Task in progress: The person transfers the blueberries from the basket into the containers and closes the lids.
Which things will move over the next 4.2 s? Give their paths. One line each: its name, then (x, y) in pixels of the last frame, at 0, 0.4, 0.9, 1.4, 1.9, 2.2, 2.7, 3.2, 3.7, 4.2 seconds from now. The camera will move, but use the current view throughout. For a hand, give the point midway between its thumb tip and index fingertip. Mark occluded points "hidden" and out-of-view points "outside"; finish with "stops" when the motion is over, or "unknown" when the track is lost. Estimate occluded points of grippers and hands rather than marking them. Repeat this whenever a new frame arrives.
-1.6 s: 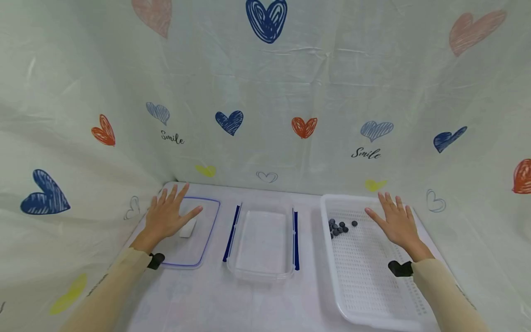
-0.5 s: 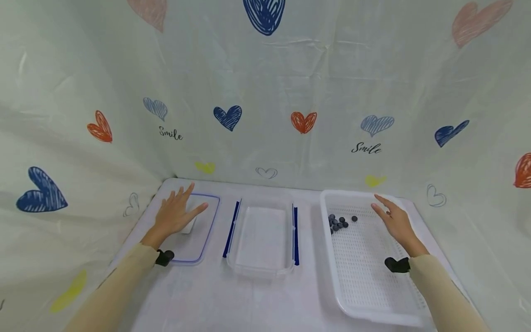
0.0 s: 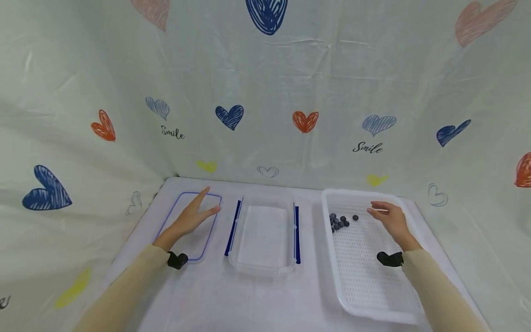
blueberry: (355, 218) (355, 218) (355, 218) (355, 218) (354, 217) (355, 217) (360, 215) (361, 211) (361, 208) (357, 203)
left hand: (209, 198) (219, 203) (229, 208) (235, 211) (235, 215) stops
right hand: (370, 207) (365, 210) (360, 215) (354, 219) (354, 221) (355, 221) (361, 219) (363, 215) (362, 210) (357, 205)

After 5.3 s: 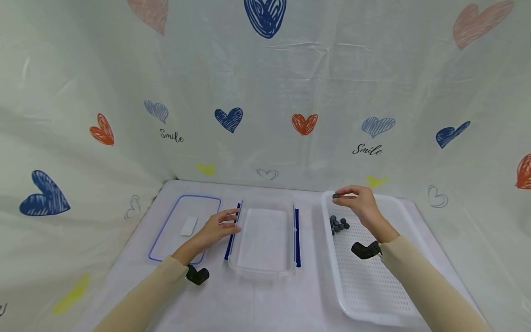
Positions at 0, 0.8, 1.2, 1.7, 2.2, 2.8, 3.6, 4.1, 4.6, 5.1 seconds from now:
blueberry: (335, 196) (307, 195) (290, 200) (280, 204) (273, 210) (265, 210) stops
right hand: (334, 198) (305, 197) (288, 203) (277, 207) (270, 214) (269, 217) (284, 204) (300, 197) (320, 193) (337, 195)

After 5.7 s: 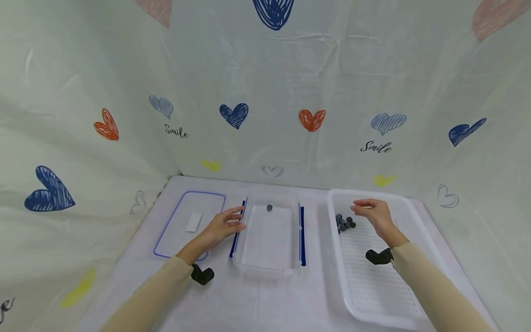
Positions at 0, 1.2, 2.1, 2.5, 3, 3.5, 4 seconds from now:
right hand: (354, 206) (355, 222) (352, 227) (352, 227) (351, 226) (352, 223) (351, 220)

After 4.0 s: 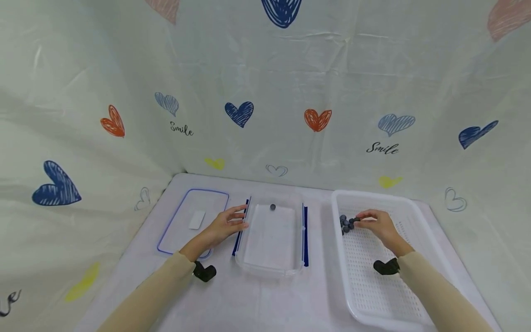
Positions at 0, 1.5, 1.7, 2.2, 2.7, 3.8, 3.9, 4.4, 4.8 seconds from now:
blueberry: (357, 219) (350, 202) (346, 199) (333, 194) (319, 194) (296, 201) (294, 202) (289, 204) (272, 231)
right hand: (355, 222) (350, 204) (346, 201) (332, 197) (317, 196) (294, 204) (292, 204) stops

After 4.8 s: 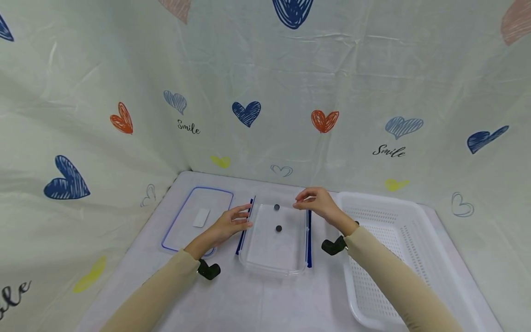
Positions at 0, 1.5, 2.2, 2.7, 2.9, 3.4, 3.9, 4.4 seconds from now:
right hand: (293, 205) (337, 198) (350, 207) (355, 214) (355, 216) (357, 221) (356, 229) (356, 230)

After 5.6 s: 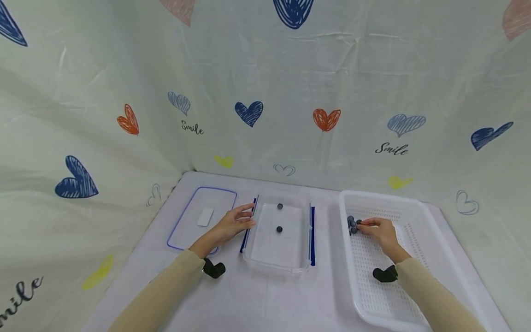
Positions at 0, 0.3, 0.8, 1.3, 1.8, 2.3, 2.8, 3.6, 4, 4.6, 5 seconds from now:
blueberry: (359, 228) (360, 225) (366, 222) (366, 215) (366, 208) (361, 205) (353, 201) (334, 196) (323, 194) (313, 194) (305, 196)
right hand: (360, 228) (362, 227) (367, 222) (368, 214) (368, 208) (363, 204) (354, 200) (333, 195) (324, 193) (312, 194) (305, 196)

